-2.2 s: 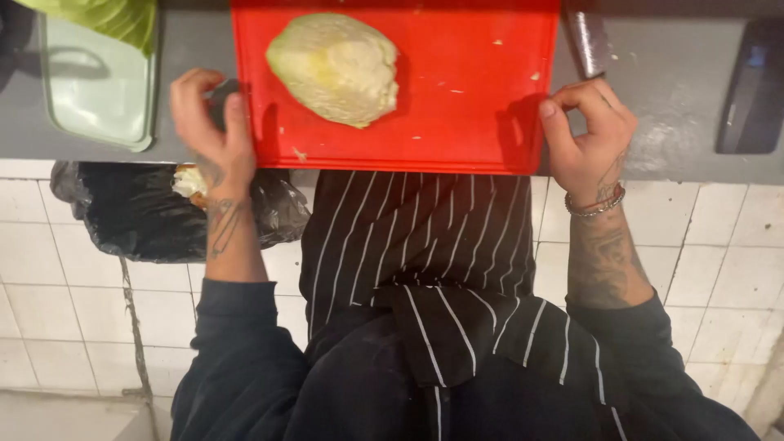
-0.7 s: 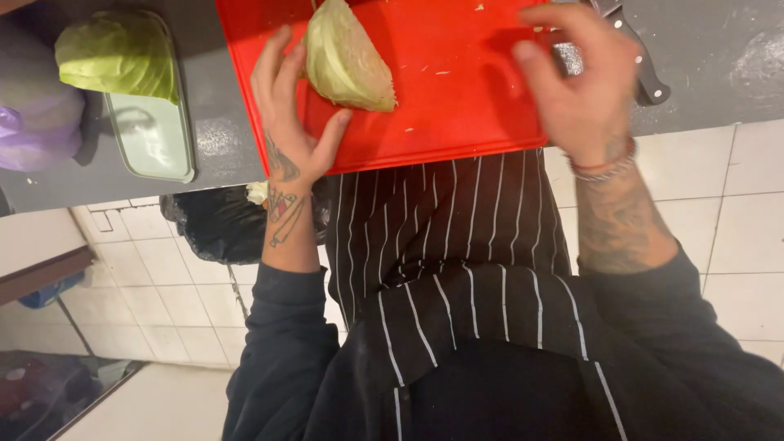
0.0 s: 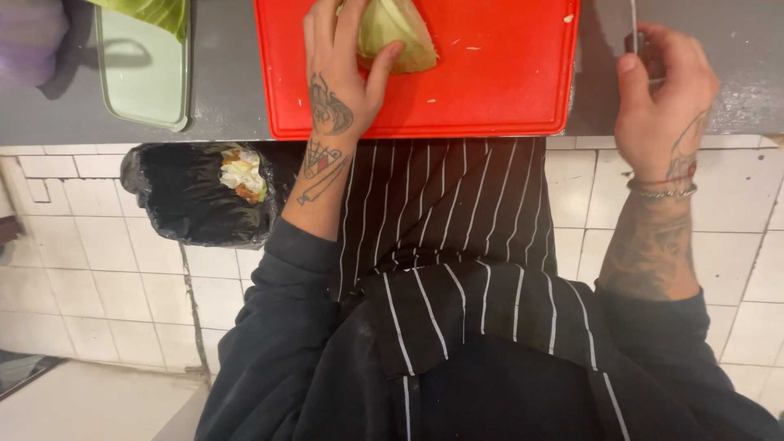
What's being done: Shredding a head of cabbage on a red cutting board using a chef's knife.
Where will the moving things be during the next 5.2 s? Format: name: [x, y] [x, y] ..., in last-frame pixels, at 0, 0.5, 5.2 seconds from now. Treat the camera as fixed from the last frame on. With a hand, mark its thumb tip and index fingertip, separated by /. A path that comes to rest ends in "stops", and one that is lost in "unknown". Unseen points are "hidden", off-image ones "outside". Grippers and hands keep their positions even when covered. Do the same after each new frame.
pale green cabbage wedge: [397, 34] [429, 35] hidden
black-handled chef's knife: [635, 27] [472, 53] [458, 47]
left hand: [396, 41]/outside [429, 33]/outside unknown
right hand: [630, 63]/[639, 35] [488, 114]/[492, 69] [482, 127]/[465, 52]

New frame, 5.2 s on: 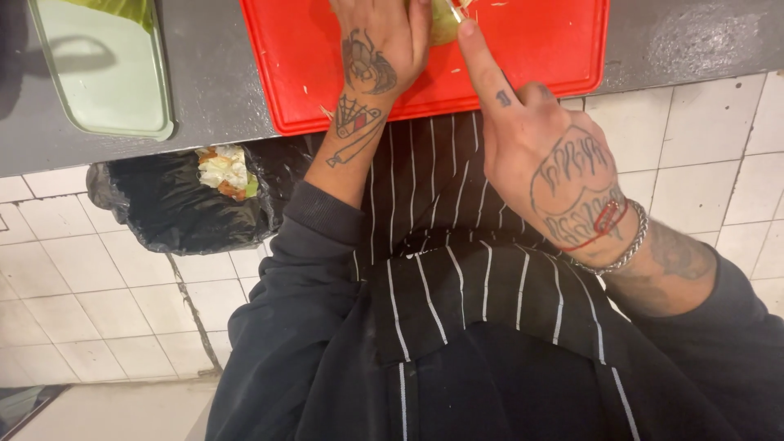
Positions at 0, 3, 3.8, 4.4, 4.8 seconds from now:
pale green cabbage wedge: hidden [444, 24] [439, 12] [447, 7] [428, 7]
black-handled chef's knife: [457, 12] hidden [481, 24] [467, 8] [480, 13]
right hand: [490, 106]/[467, 18] [508, 89]/outside [510, 132]/[496, 34] [497, 107]/[475, 1] [505, 121]/[497, 19]

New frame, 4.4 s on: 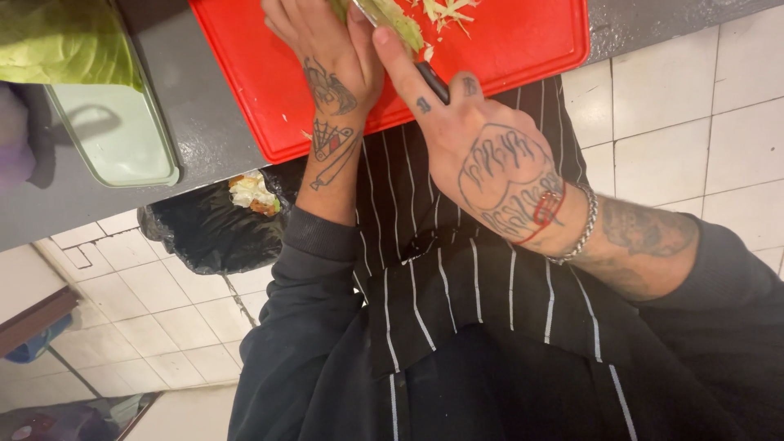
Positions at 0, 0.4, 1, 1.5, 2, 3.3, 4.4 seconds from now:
pale green cabbage wedge: [390, 20] [369, 25] [374, 29] [385, 32] [377, 38] [362, 30] [375, 41]
black-handled chef's knife: [386, 32] [398, 35] [373, 21] [412, 52] hidden [462, 15] [378, 18]
left hand: [360, 3]/outside [350, 13]/outside [347, 20]/outside [346, 15]/outside [340, 13]/outside [336, 16]/outside [324, 1]/outside
right hand: [447, 116]/[385, 28] [456, 130]/[412, 39] [446, 141]/[399, 46] [440, 116]/[404, 36] [436, 106]/[407, 23] [460, 44]/[452, 11] [441, 127]/[404, 34]

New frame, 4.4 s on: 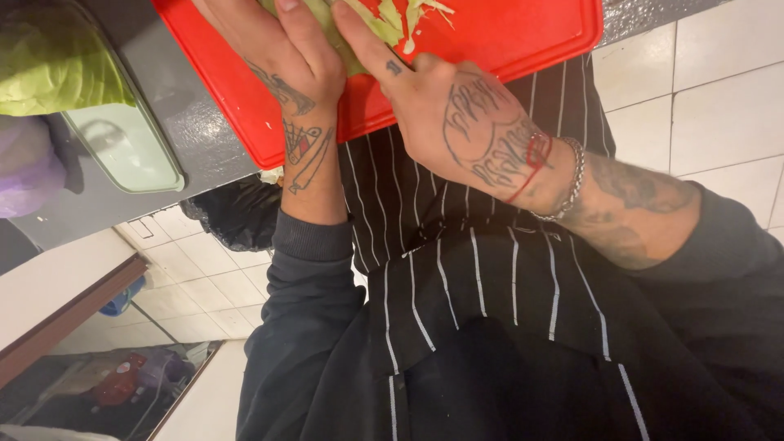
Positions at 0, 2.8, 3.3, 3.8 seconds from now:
pale green cabbage wedge: [347, 32] hidden [301, 20] [305, 26]
black-handled chef's knife: [339, 10] [323, 42] [334, 30] [364, 46]
right hand: [425, 120]/[369, 26] [405, 120]/[332, 40] [403, 122]/[361, 37] [442, 120]/[408, 51]

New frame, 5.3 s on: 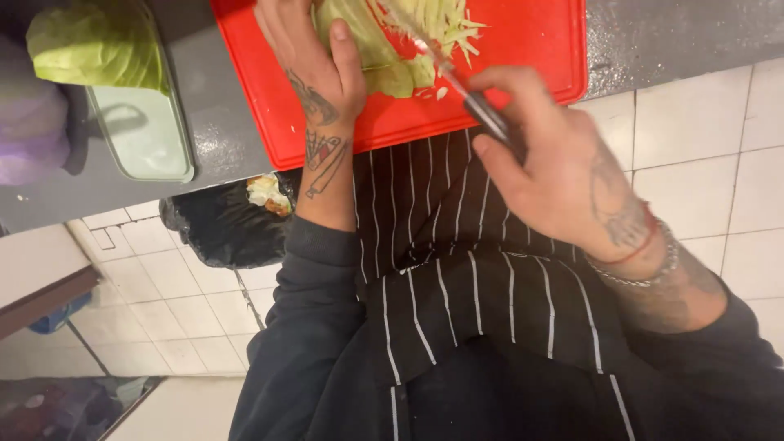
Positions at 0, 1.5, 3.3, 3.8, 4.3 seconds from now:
pale green cabbage wedge: [364, 43] [380, 55] hidden hidden hidden
black-handled chef's knife: [441, 64] [378, 59] hidden [398, 61] [486, 51]
pile of shredded cabbage: [439, 25] [439, 25] [439, 25] [439, 25] [464, 56]
right hand: [481, 142]/[491, 77] [429, 147]/[398, 69] [411, 114]/[386, 46] [426, 121]/[398, 54] [488, 64]/[484, 48]

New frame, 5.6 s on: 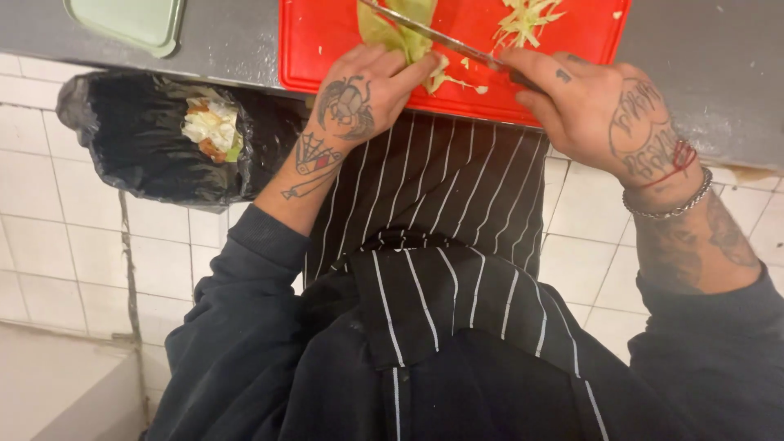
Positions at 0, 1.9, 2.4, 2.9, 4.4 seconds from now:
pale green cabbage wedge: [398, 12] [417, 39] [417, 39] outside [382, 19]
black-handled chef's knife: [453, 43] [615, 129] [597, 76] [548, 43] [479, 69]
loose cabbage leaf scrap: [402, 47] [215, 141] stops
left hand: [406, 80]/[431, 54] [131, 165]/[120, 166] unknown
right hand: [523, 100]/[509, 57] [605, 164]/[618, 120] [586, 155]/[616, 99] [550, 107]/[576, 42] [495, 146]/[505, 87]

